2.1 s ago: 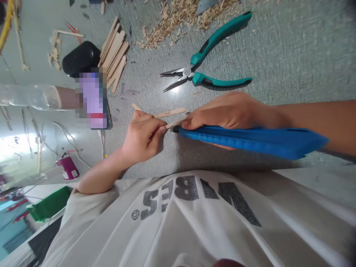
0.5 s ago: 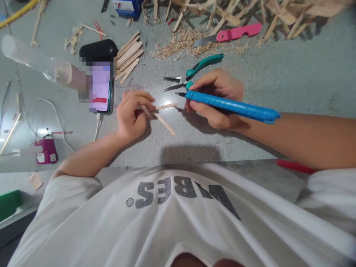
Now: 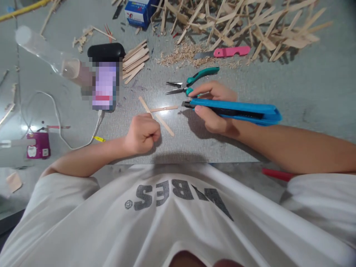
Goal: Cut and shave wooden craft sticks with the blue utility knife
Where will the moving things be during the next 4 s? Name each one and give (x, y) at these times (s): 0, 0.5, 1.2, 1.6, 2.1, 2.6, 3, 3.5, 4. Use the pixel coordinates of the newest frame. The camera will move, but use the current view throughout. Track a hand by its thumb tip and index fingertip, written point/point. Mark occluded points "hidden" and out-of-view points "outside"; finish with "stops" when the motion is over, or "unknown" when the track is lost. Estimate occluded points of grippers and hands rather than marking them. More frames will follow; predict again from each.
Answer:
blue utility knife: (233, 111) (216, 105) (206, 110) (204, 111) (201, 116) (199, 122) stops
wooden craft stick: (163, 124) (165, 124) (169, 115) stops
wooden craft stick with a dark mark: (165, 109) (165, 109) (161, 103) stops
left hand: (151, 134)/(151, 141) (160, 169)/(173, 136) (166, 156)/(176, 127) (168, 156)/(178, 126) stops
right hand: (191, 107)/(187, 99) (180, 109)/(181, 103) (182, 115)/(176, 110) (182, 116)/(175, 112) (183, 120)/(172, 115) stops

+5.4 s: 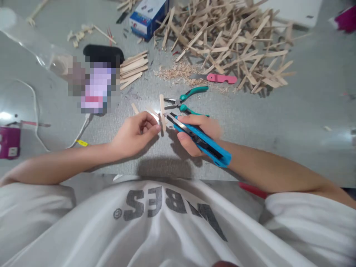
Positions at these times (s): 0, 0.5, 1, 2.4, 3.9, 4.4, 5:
blue utility knife: (200, 139) (209, 132) (208, 131) (211, 122) (200, 131) (206, 137) (211, 124)
wooden craft stick: (162, 113) (173, 100) (168, 103) (169, 105) (169, 107) (169, 109) (169, 103)
left hand: (161, 127)/(155, 129) (185, 105)/(173, 118) (171, 107)/(171, 119) (171, 106)/(171, 118) (172, 114)/(172, 123) (172, 117)/(165, 132) (173, 112)/(171, 123)
right hand: (179, 135)/(175, 121) (184, 125)/(184, 110) (179, 130)/(179, 114) (185, 123)/(188, 101) (178, 129)/(177, 109) (181, 130)/(179, 118) (183, 129)/(188, 107)

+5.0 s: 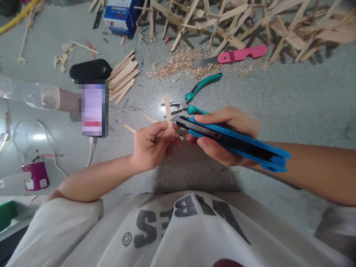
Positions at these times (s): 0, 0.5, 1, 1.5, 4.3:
blue utility knife: (233, 142) (225, 141) (234, 145) (241, 131) (233, 151)
wooden craft stick: (169, 116) (167, 115) (172, 125) (182, 140) (177, 131)
left hand: (175, 129)/(177, 138) (175, 123)/(176, 127) (178, 133)/(177, 137) (183, 153)/(184, 149) (190, 144)/(174, 124)
right hand: (193, 146)/(194, 125) (189, 142)/(190, 117) (197, 141)/(204, 114) (205, 124)/(209, 101) (193, 140)/(190, 137)

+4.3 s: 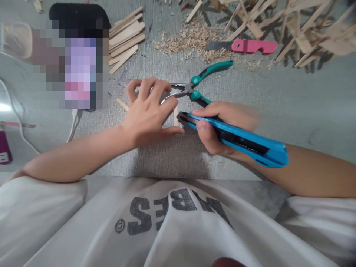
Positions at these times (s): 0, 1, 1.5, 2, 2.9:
blue utility knife: (234, 138) (215, 151) (228, 144) (241, 138) (226, 134)
left hand: (187, 130)/(173, 109) (185, 123)/(173, 110) (190, 126)/(171, 97) (167, 112)/(169, 109) (181, 121)/(169, 109)
right hand: (195, 124)/(191, 120) (189, 127)/(187, 130) unknown

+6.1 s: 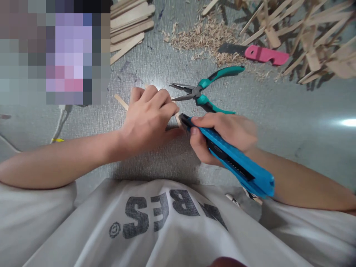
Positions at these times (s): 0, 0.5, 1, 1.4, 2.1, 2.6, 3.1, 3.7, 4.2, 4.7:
blue utility knife: (228, 154) (236, 151) (243, 148) (233, 151) (233, 153) (233, 151) (238, 154) (240, 160) (232, 165) (230, 156)
wooden craft stick: (178, 118) (180, 117) (182, 116) (180, 120) (178, 120) (176, 119) (177, 125) (178, 126) stops
left hand: (182, 125)/(170, 116) (188, 125)/(173, 109) (172, 107)/(175, 107) (180, 119)/(173, 113) (183, 126)/(171, 116) (186, 125)/(167, 116) (173, 113)/(169, 117) (169, 114)/(169, 120) (167, 118)/(166, 123) (163, 121)/(164, 123)

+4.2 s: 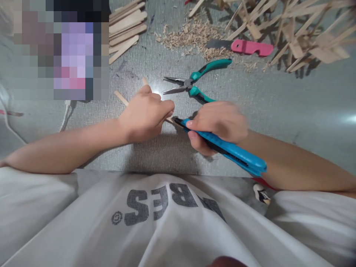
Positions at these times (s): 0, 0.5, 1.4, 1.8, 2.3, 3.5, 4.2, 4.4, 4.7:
blue utility knife: (221, 145) (222, 141) (242, 119) (234, 118) (206, 95) (193, 124) (192, 121) stops
wooden craft stick: (173, 122) (172, 121) (177, 106) (180, 89) (172, 70) (183, 83) (181, 81) stops
left hand: (163, 111)/(163, 116) (160, 114)/(161, 117) (168, 96)/(165, 106) (167, 96)/(173, 99) (165, 87)/(167, 90) (174, 94)/(177, 101) (173, 91)/(176, 99) (174, 92)/(176, 101) (174, 93)/(173, 103)
right hand: (191, 133)/(187, 134) (181, 125)/(179, 126) (200, 116)/(192, 111) (200, 124)/(210, 97) (187, 106)/(183, 81) (182, 117)/(174, 115) (181, 113)/(174, 114) (180, 114)/(172, 115) (182, 112)/(171, 112)

